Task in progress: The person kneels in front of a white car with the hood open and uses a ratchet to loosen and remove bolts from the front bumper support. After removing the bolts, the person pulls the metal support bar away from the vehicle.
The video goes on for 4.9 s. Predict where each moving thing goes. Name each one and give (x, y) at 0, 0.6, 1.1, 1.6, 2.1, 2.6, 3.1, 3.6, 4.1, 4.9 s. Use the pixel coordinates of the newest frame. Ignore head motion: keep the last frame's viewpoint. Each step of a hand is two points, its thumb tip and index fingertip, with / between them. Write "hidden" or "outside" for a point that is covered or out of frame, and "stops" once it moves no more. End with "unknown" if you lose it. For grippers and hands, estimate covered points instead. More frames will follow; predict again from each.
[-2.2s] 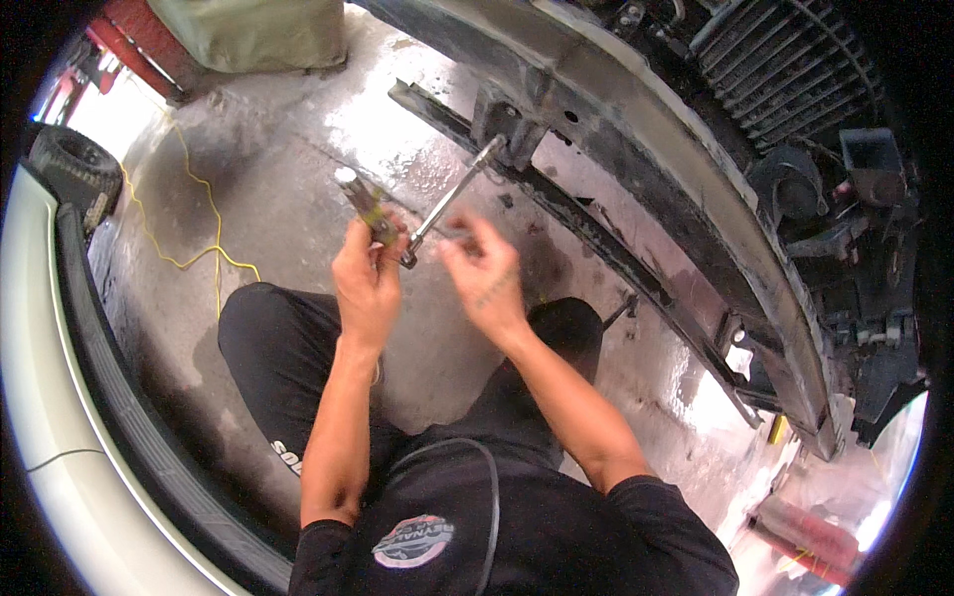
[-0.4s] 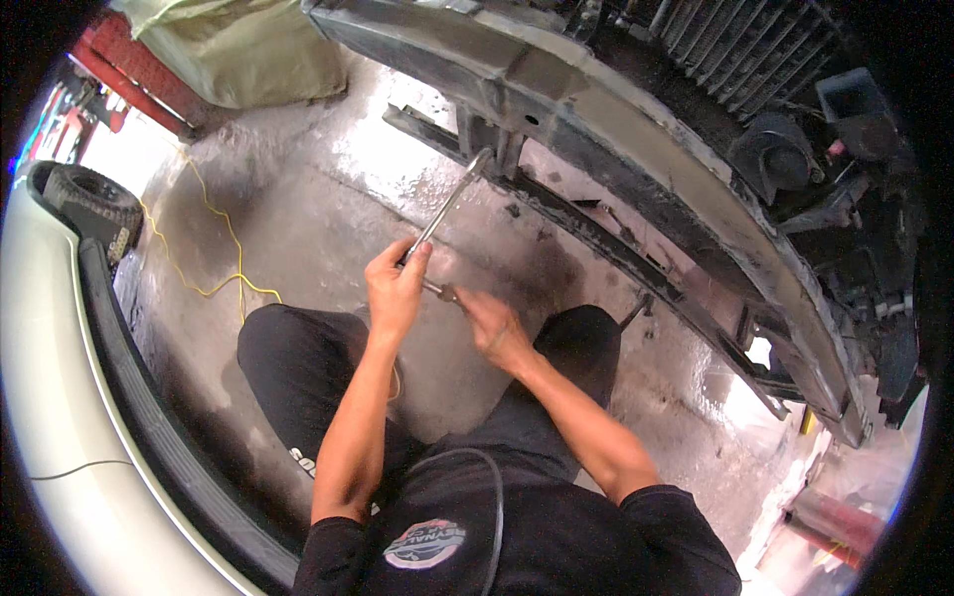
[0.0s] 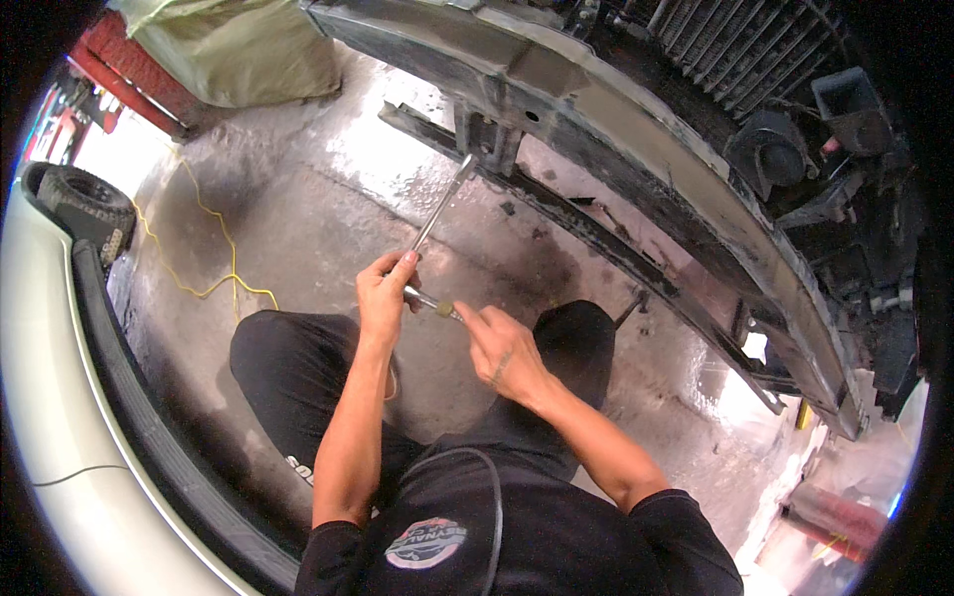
left hand: (412, 252)/(418, 260) (414, 248)/(432, 256) (420, 241)/(435, 248) (412, 242)/(424, 236) (418, 252)/(423, 239) (414, 254)/(422, 242) (418, 248)/(429, 236) (417, 242)/(435, 236) (418, 238)/(441, 241) (429, 238)/(446, 251)
right hand: (479, 341)/(462, 306) (442, 334)/(438, 305) (483, 337)/(486, 315) (472, 328)/(487, 322) (456, 336)/(470, 328) (462, 328)/(471, 318) (481, 331)/(489, 325) (477, 322)/(482, 315) (476, 316)/(482, 310) (493, 339)/(491, 319)

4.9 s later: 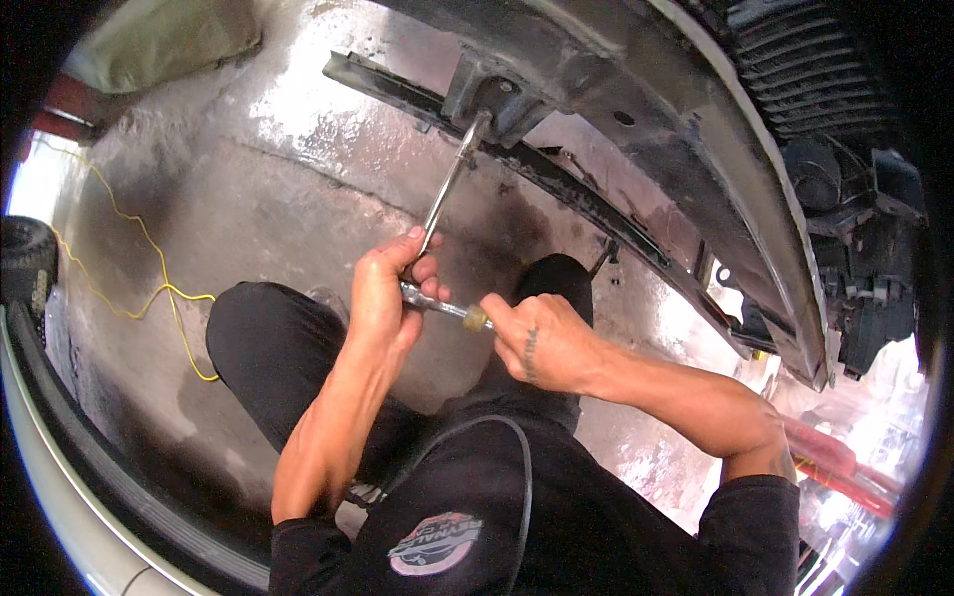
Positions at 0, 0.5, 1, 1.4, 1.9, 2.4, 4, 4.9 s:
ratchet wrench with long socket extension: (425, 246) (428, 238) (426, 223) (419, 240) (419, 256) (415, 256) (422, 255) (424, 255)
left hand: (418, 228)/(436, 240) (420, 230)/(437, 247) (422, 227)/(429, 237) (412, 242)/(426, 246) (417, 229)/(435, 230) (409, 223)/(429, 218) (414, 233)/(423, 237) (419, 220)/(437, 217)
right hand: (504, 337)/(500, 316) (484, 339)/(476, 317) (465, 316)/(458, 295) (483, 319)/(462, 290) (505, 323)/(488, 289) (499, 334)/(492, 299) (507, 337)/(503, 313) (517, 340)/(520, 309)

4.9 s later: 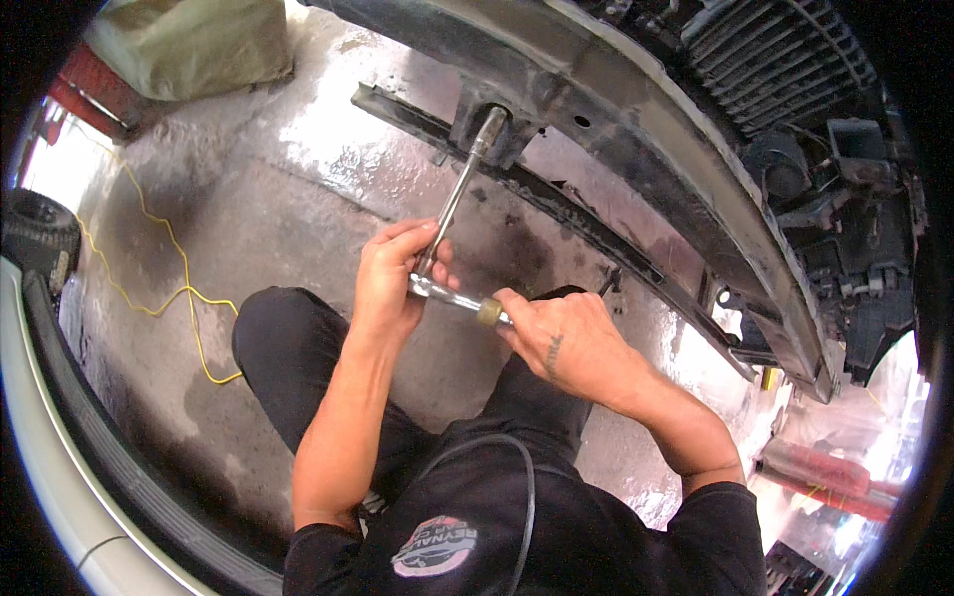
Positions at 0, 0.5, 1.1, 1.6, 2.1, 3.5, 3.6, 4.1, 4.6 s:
ratchet wrench with long socket extension: (431, 253) (427, 248) (422, 252) (421, 259) (427, 250) (481, 346) (517, 360) (584, 342) (562, 279)
left hand: (427, 223)/(444, 224) (421, 211)/(446, 199) (428, 217)/(455, 197) (432, 216)/(449, 206) (436, 221)/(444, 212) (553, 283)/(543, 278) (579, 301)/(570, 294) (732, 125)/(735, 108) (699, 109)/(677, 98)
right hand: (512, 333)/(514, 306) (493, 327)/(500, 310) (483, 326)/(486, 322) (472, 329)/(479, 326) (438, 327)/(442, 321) (504, 402)/(492, 380) (526, 408)/(520, 387) (578, 376)/(582, 361) (569, 293)/(570, 282)

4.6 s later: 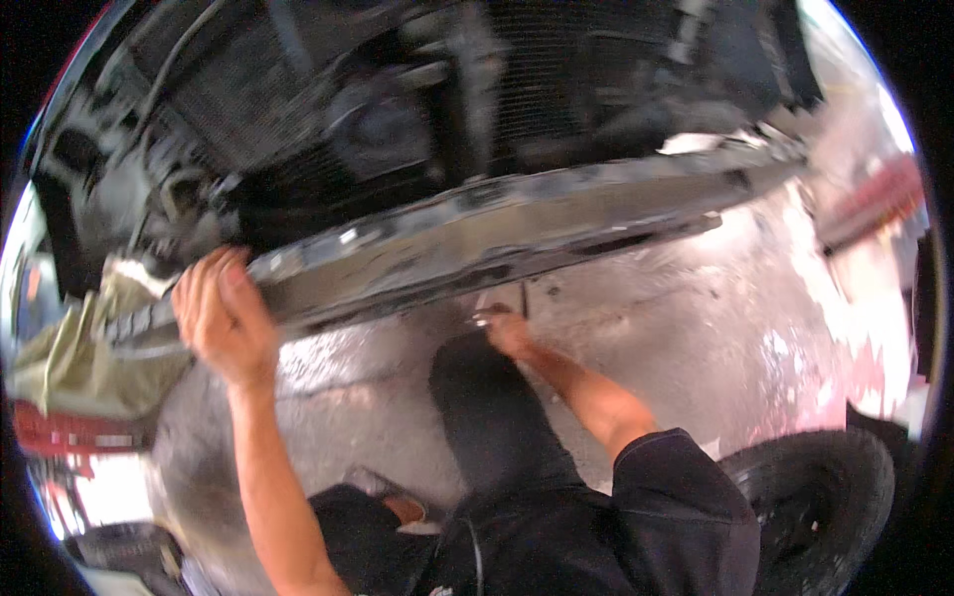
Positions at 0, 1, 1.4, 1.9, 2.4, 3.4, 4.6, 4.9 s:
left hand: (227, 262)/(233, 254) (198, 258)/(218, 257) (207, 245)/(212, 244) (211, 240)/(222, 259) (227, 246)/(237, 264) (322, 303)/(296, 253) (342, 316)/(327, 270) (333, 341)/(307, 278)
right hand: (489, 324)/(483, 314) (662, 231)/(681, 194) (606, 156)/(624, 160) (614, 145)/(628, 166) (623, 159)/(638, 157) (605, 234)/(619, 190) (604, 252)/(612, 212) (590, 243)/(599, 210)

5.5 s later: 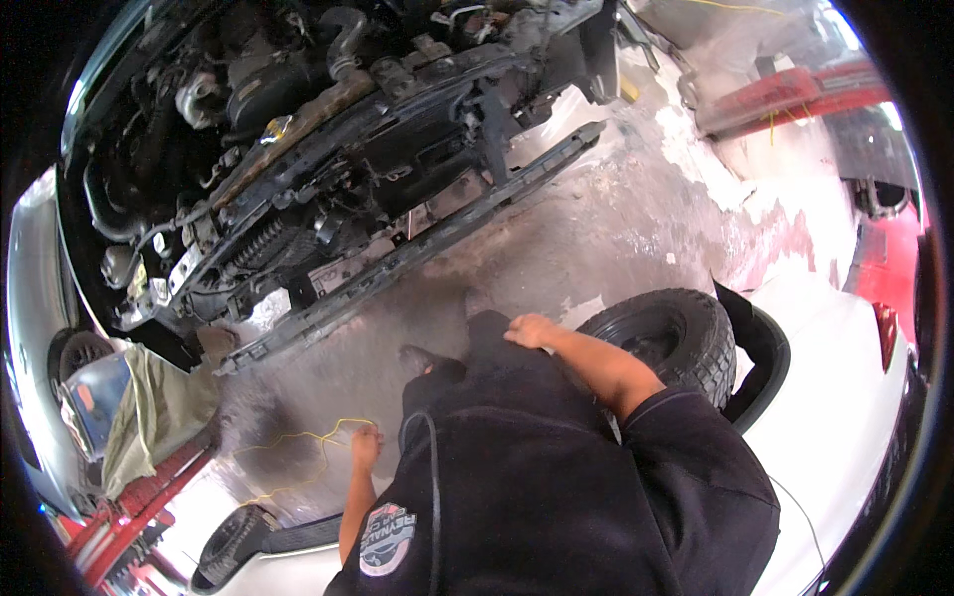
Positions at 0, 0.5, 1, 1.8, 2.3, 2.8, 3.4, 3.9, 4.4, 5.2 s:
left hand: (375, 426)/(379, 428) (391, 347)/(393, 346) (393, 436)/(392, 436) (450, 474)/(454, 474) (448, 457)/(452, 457) (370, 386)/(376, 388) (374, 405)/(377, 405) (379, 399)/(383, 398) (365, 393)/(369, 392) (359, 361)/(360, 362)
right hand: (507, 332)/(512, 326) (520, 292)/(525, 292) (535, 344)/(540, 335) (509, 321)/(513, 310) (469, 284)/(468, 258) unknown

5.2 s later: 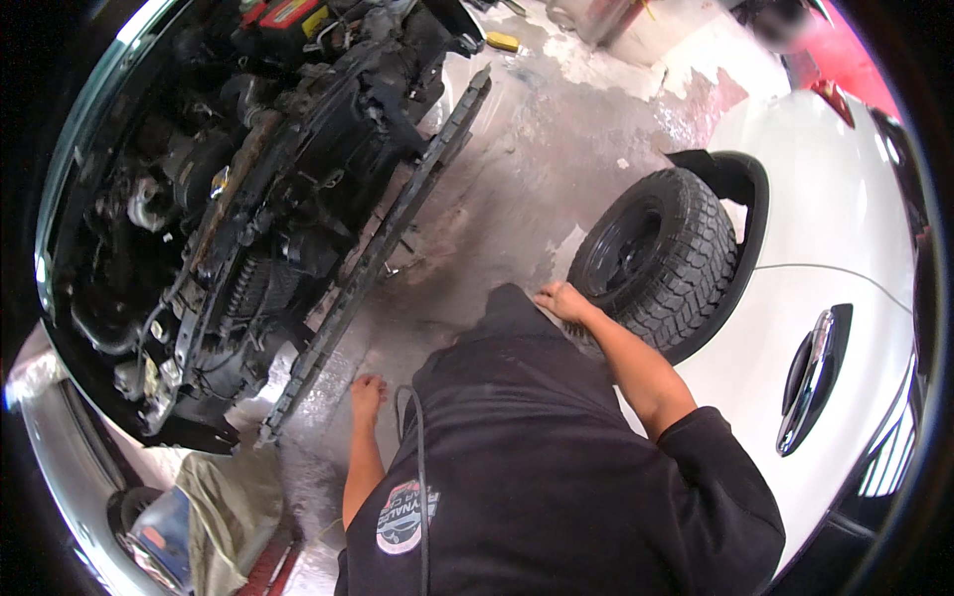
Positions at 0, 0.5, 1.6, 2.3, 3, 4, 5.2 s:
left hand: (378, 376)/(380, 377) (375, 344)/(375, 345) (289, 115)/(266, 107) (291, 109)/(270, 108) (295, 109)/(276, 106) (275, 108)/(259, 108) (253, 101)/(233, 110)
right hand: (534, 300)/(538, 294) (548, 276)/(552, 275) (601, 264)/(600, 270) (501, 179)/(493, 186) (446, 167)/(447, 170) (543, 293)/(543, 292) (490, 344)/(502, 338)

